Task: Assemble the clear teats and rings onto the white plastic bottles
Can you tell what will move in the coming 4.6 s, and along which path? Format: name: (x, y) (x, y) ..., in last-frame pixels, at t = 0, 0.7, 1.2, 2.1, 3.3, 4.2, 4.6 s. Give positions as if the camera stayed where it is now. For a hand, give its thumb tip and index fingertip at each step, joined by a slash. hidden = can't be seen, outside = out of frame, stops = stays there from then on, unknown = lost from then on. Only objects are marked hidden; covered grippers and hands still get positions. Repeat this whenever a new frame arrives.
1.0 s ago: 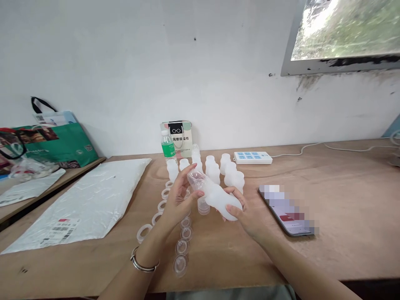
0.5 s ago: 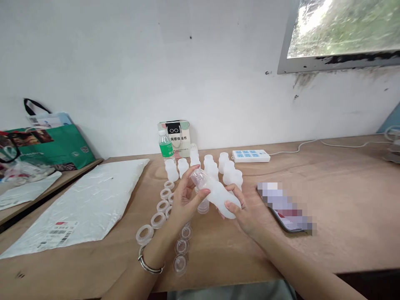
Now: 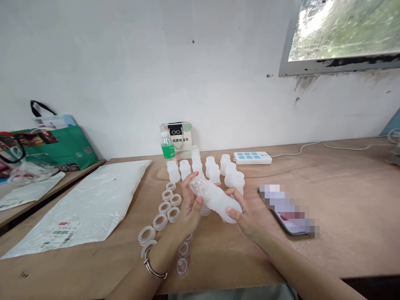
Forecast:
white baby bottle with clear cap: (217, 199) (187, 170) (174, 152) hidden (207, 155) stops
clear screw ring: (173, 214) (173, 214) (173, 214) hidden (174, 214) (217, 201) (223, 200)
left hand: (200, 195)/(199, 174) (189, 176)/(168, 151) (177, 154)/(168, 145) unknown
right hand: (226, 208)/(225, 201) (225, 203)/(221, 191) (223, 196)/(222, 192) (222, 198)/(220, 197) (213, 204)/(213, 195) (220, 191)/(213, 198) (224, 190)/(223, 199)

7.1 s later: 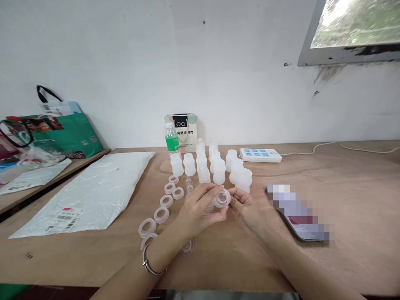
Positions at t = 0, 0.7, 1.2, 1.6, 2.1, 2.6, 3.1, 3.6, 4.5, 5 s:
clear screw ring: (222, 198) (224, 203) (226, 202) (227, 205) (229, 208) (223, 200) (231, 202) stops
clear silicone teat: (223, 197) (224, 202) (226, 201) (227, 204) (229, 208) (223, 198) (230, 201) (224, 203) stops
left hand: (222, 204)/(226, 190) (224, 209)/(230, 194) (231, 212)/(229, 190) (231, 211)/(229, 198) (238, 222)/(230, 201) (226, 206)/(229, 192) (232, 217)/(236, 190) (219, 197)/(222, 197) (223, 201)/(225, 198) (223, 201)/(227, 201)
right hand: (224, 196)/(224, 197) (224, 199)/(225, 200) (227, 203)/(224, 196) (224, 206)/(223, 203) (226, 209)/(224, 206) (224, 200)/(218, 193) (229, 203)/(220, 196) (226, 204)/(221, 198) (227, 213)/(222, 192) (224, 214)/(220, 195)

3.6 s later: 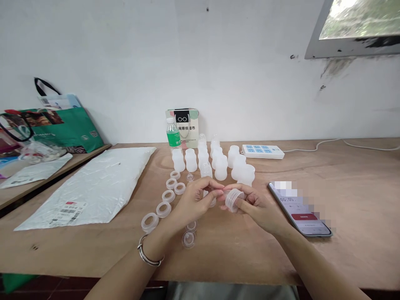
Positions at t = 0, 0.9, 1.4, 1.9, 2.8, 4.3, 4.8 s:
clear screw ring: (234, 200) (233, 197) (233, 198) (229, 196) (230, 193) (236, 200) (273, 172)
clear silicone teat: (227, 198) (225, 196) (226, 197) (224, 194) (228, 192) (229, 197) (268, 164)
left hand: (222, 192)/(225, 192) (226, 196)/(229, 193) (226, 197)/(231, 196) (226, 191)/(227, 187) (224, 186)/(227, 184) (223, 194)/(224, 190) (220, 170)/(221, 164)
right hand: (229, 199)/(224, 193) (230, 208)/(225, 187) (228, 209)/(224, 190) (223, 203)/(218, 185) (219, 206)/(224, 185) (238, 187)/(225, 189) (279, 166)/(268, 159)

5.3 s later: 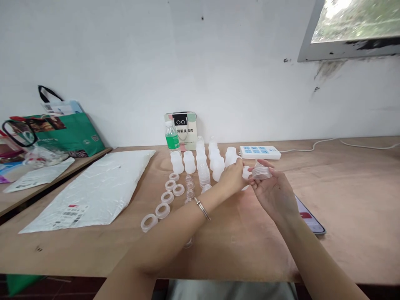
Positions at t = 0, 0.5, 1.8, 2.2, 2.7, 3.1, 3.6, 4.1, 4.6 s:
clear screw ring: (261, 173) (240, 172) (225, 183) (228, 186) (241, 177) (241, 175) (241, 174) (234, 173) (237, 176)
clear silicone teat: (258, 166) (243, 164) (229, 177) (231, 179) (246, 171) (247, 168) (246, 167) (237, 166) (241, 169)
white plastic bottle: (245, 178) (231, 203) (212, 204) (216, 203) (222, 197) (224, 199) (226, 198) (223, 200) (224, 193)
left hand: (251, 180)/(246, 167) (243, 180)/(232, 166) (243, 211)/(217, 167) (242, 209)/(220, 173) (234, 204)/(227, 185) (236, 196)/(235, 196) (226, 181)/(241, 192) (237, 198)/(238, 189) (237, 203)/(229, 184)
right hand: (270, 167)/(262, 161) (251, 171)/(252, 155) (245, 179)/(240, 172) (229, 193)/(234, 178) (239, 183)/(243, 169) (243, 178)/(236, 169) (245, 169)/(233, 166) (234, 169)/(223, 168) (228, 177)/(223, 172)

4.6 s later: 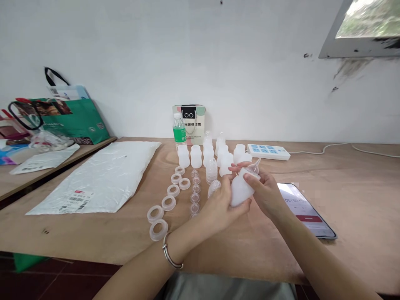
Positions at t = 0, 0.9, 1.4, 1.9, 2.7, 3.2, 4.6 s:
clear screw ring: (251, 173) (262, 175) (232, 187) (235, 186) (223, 175) (227, 170) (193, 121)
clear silicone teat: (256, 166) (264, 167) (228, 180) (231, 178) (218, 167) (223, 161) (192, 115)
white plastic bottle: (241, 190) (253, 196) (242, 208) (246, 211) (233, 197) (235, 190) (194, 132)
clear dome cap: (214, 188) (215, 189) (222, 171) (232, 178) (219, 168) (224, 161) (192, 116)
left hand: (249, 201)/(240, 181) (225, 185)/(224, 175) (221, 163)/(223, 160) (236, 178)/(239, 171) (215, 161)/(223, 154) (238, 181)/(233, 165) (198, 129)/(192, 117)
right hand: (242, 173)/(236, 168) (251, 172)/(252, 172) (230, 194)/(229, 185) (228, 202)/(235, 184) (239, 179)/(227, 178) (235, 193)/(232, 180) (245, 182)/(239, 174)

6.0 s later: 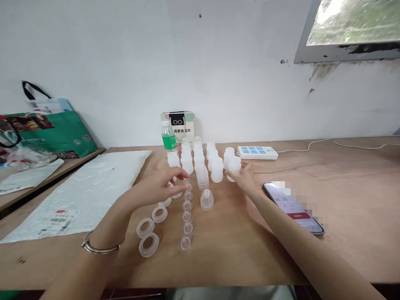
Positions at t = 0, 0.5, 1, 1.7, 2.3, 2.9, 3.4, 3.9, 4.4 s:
white plastic bottle: (234, 169) (238, 192) (240, 187) stops
clear screw ring: (149, 244) (149, 244) (150, 244) (190, 233) (207, 183) (210, 184) (214, 186) (214, 187) (212, 190)
clear silicone teat: (186, 243) (186, 243) (186, 243) (201, 231) (206, 183) (206, 185) (207, 187) (207, 187) (206, 191)
left hand: (189, 186)/(190, 182) (167, 206)/(172, 206) (145, 247)/(151, 233) (189, 246)/(191, 220) (210, 192)/(208, 179) (205, 187)/(205, 187) (204, 191)/(201, 193) (210, 188)/(206, 184) (208, 190)/(206, 191)
right hand: (227, 172)/(239, 164) (230, 198)/(239, 187) (233, 234)/(236, 228) (197, 238)/(198, 231) (211, 187)/(207, 183) (209, 190)/(209, 185) (211, 194)/(221, 178) (209, 196)/(212, 180) (205, 200)/(208, 181)

